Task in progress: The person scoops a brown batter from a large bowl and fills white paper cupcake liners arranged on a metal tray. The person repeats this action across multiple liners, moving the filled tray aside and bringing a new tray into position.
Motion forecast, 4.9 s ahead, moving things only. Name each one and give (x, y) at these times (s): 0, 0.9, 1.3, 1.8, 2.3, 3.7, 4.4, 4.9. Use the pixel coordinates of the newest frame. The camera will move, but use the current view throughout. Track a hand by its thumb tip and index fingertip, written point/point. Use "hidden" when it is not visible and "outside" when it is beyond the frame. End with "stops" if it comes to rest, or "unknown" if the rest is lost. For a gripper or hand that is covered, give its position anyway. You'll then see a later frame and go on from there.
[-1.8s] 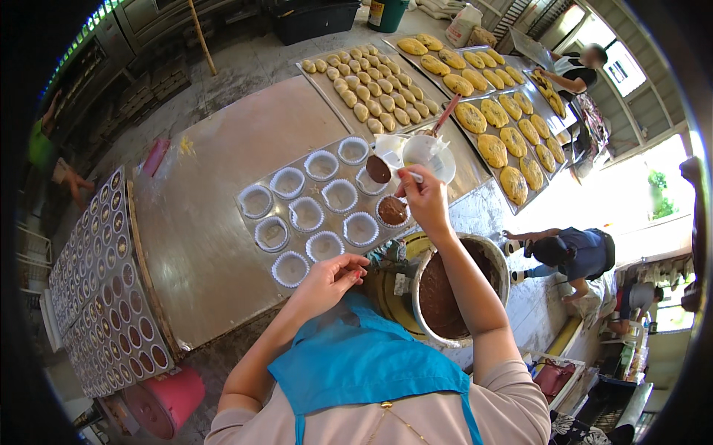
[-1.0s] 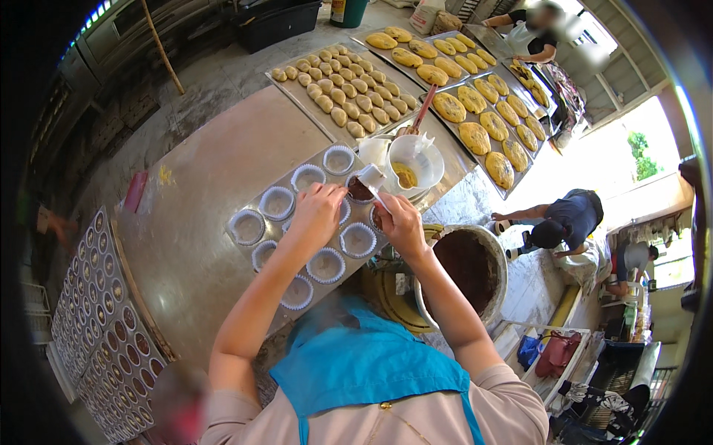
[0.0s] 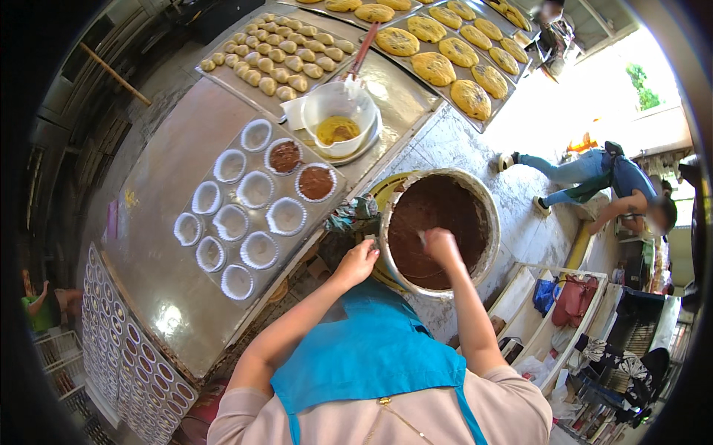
white plastic measuring scoop: (422, 238) (398, 248) (405, 251) (385, 149) (246, 123) (447, 152) (395, 261) (394, 249)
left hand: (377, 251)/(373, 243) (377, 247)/(379, 248) (377, 248)/(377, 244) (351, 265)/(355, 252) (305, 265)/(312, 250) (372, 262)/(375, 255) (377, 248)/(379, 252) (376, 246)/(378, 250)
right hand: (439, 229)/(440, 234) (404, 244)/(407, 257) (433, 238)/(432, 253) (435, 136)/(432, 160) (260, 122)/(264, 118) (465, 170)/(461, 183) (395, 257)/(399, 259) (406, 244)/(402, 253)

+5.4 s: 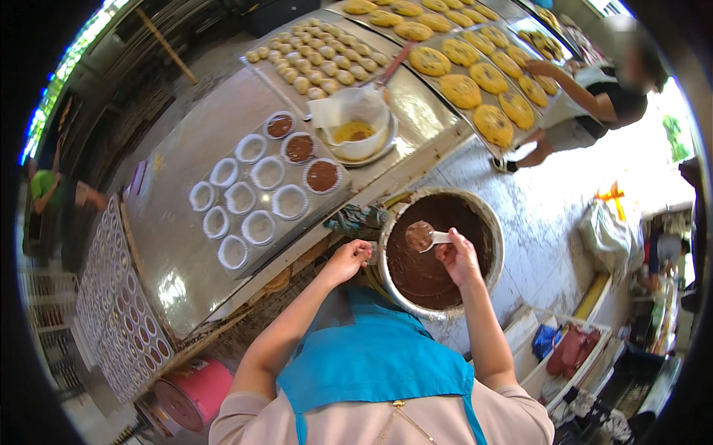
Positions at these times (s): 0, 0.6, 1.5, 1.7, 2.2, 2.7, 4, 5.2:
white plastic measuring scoop: (421, 236) (283, 194) (289, 196) (300, 181) (417, 197) (401, 226) (419, 197) (253, 154)
left hand: (368, 253)/(370, 250) (323, 262)/(329, 255) (317, 264)/(325, 258) (323, 264)/(330, 259) (375, 256)/(372, 250) (378, 252)/(376, 248) (359, 257)/(362, 252) (341, 258)/(346, 252)
right hand: (453, 230)/(448, 236) (304, 208)/(302, 198) (310, 219)/(306, 210) (331, 194)/(326, 196) (445, 210)/(436, 217) (402, 238)/(400, 241) (459, 189)/(453, 207) (273, 184)/(267, 173)

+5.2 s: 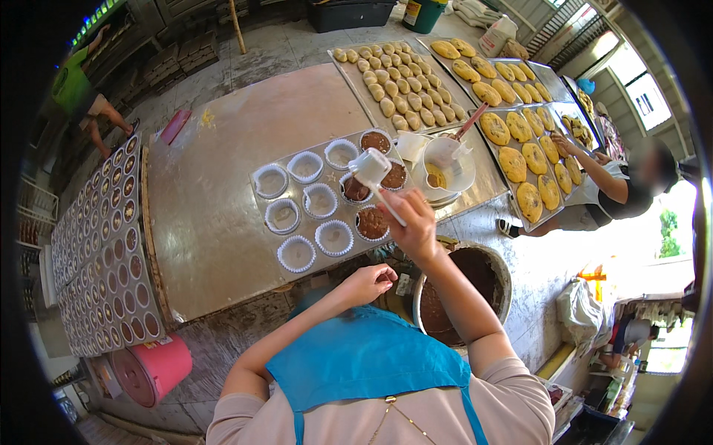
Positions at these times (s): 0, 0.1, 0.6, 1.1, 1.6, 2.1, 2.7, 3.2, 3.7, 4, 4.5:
white plastic measuring scoop: (370, 168) (358, 183) (381, 163) (446, 153) (436, 175) (441, 170) (492, 248) (423, 265) (417, 296) (423, 298) (430, 291)
left hand: (390, 285)/(393, 280) (389, 286)/(392, 281) (388, 288)/(391, 283) (388, 288)/(393, 284) (387, 289)/(391, 286) (393, 294)/(397, 292) (406, 296)/(405, 289) stops
right hand: (379, 204)/(381, 193) (373, 208)/(374, 198) (414, 176)/(407, 181) (471, 151)/(466, 159) (438, 175)/(441, 180) (451, 169)/(453, 170) (504, 262)/(499, 267) (421, 277)/(418, 277) (424, 294)/(418, 301) (442, 297)/(435, 306) (458, 293)/(452, 300)

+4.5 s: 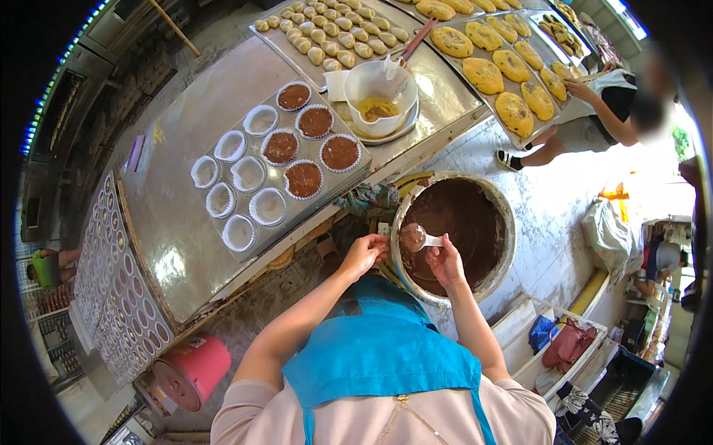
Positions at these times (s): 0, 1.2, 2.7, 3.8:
white plastic measuring scoop: (414, 237) (244, 94) (438, 196) (413, 240)
left hand: (384, 244)/(388, 242) (320, 246)/(331, 237) (391, 248)/(390, 246) (387, 247)/(389, 248)
right hand: (448, 233)/(442, 243) (268, 117)/(266, 108) (438, 203)/(436, 207) (444, 235)/(438, 245)

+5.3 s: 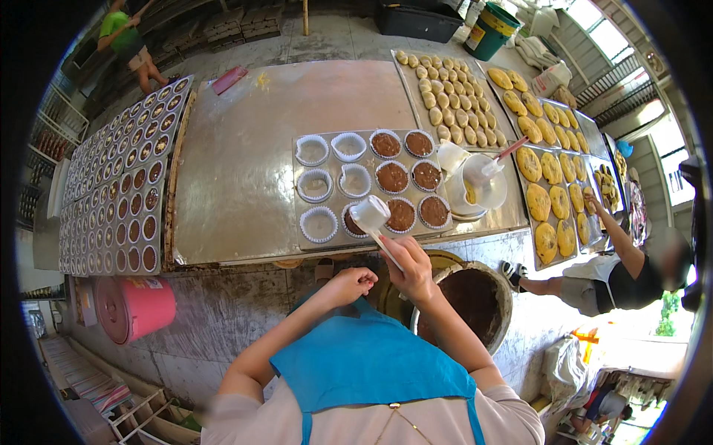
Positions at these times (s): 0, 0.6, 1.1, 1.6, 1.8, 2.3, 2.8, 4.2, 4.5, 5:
white plastic measuring scoop: (370, 214) (390, 200) (450, 288) (414, 323) (421, 309) (431, 310) (448, 213) (375, 164) (391, 161) (456, 288)
left hand: (372, 285)/(375, 282) (391, 293)/(392, 291) (412, 302)/(410, 299) (409, 299)/(406, 300) (410, 299)/(407, 300) (409, 299)/(408, 298) (396, 287)/(398, 284) (331, 184)/(330, 178) (327, 202)/(327, 195) (412, 295)/(415, 287)
right hand: (380, 251)/(381, 236) (427, 217)/(424, 229) (465, 291)/(458, 294) (418, 314)/(415, 322) (427, 306)/(421, 315) (455, 313)/(448, 322) (492, 219)/(482, 231) (410, 178)/(399, 187) (422, 182)/(422, 192) (472, 294)/(465, 297)

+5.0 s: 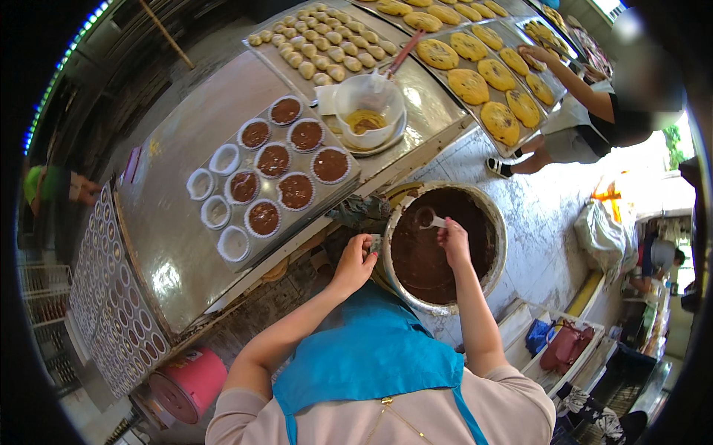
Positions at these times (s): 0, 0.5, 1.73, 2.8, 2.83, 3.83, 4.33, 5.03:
white plastic measuring scoop: (427, 218) (402, 272) (404, 167) (212, 144) (212, 144) (228, 138) (269, 114) (408, 212)
left hand: (373, 252)/(372, 243) (381, 256)/(381, 253) (342, 267)/(346, 259) (230, 154)/(229, 154) (230, 154)/(229, 153) (184, 176)/(186, 165) (243, 229)/(249, 221) (382, 253)/(380, 252)
right hand: (447, 216)/(441, 223) (401, 262)/(405, 272) (460, 156)/(454, 193) (224, 143)/(230, 144) (224, 144)/(229, 144) (245, 150)/(248, 152) (312, 123)/(311, 140) (407, 220)/(406, 221)

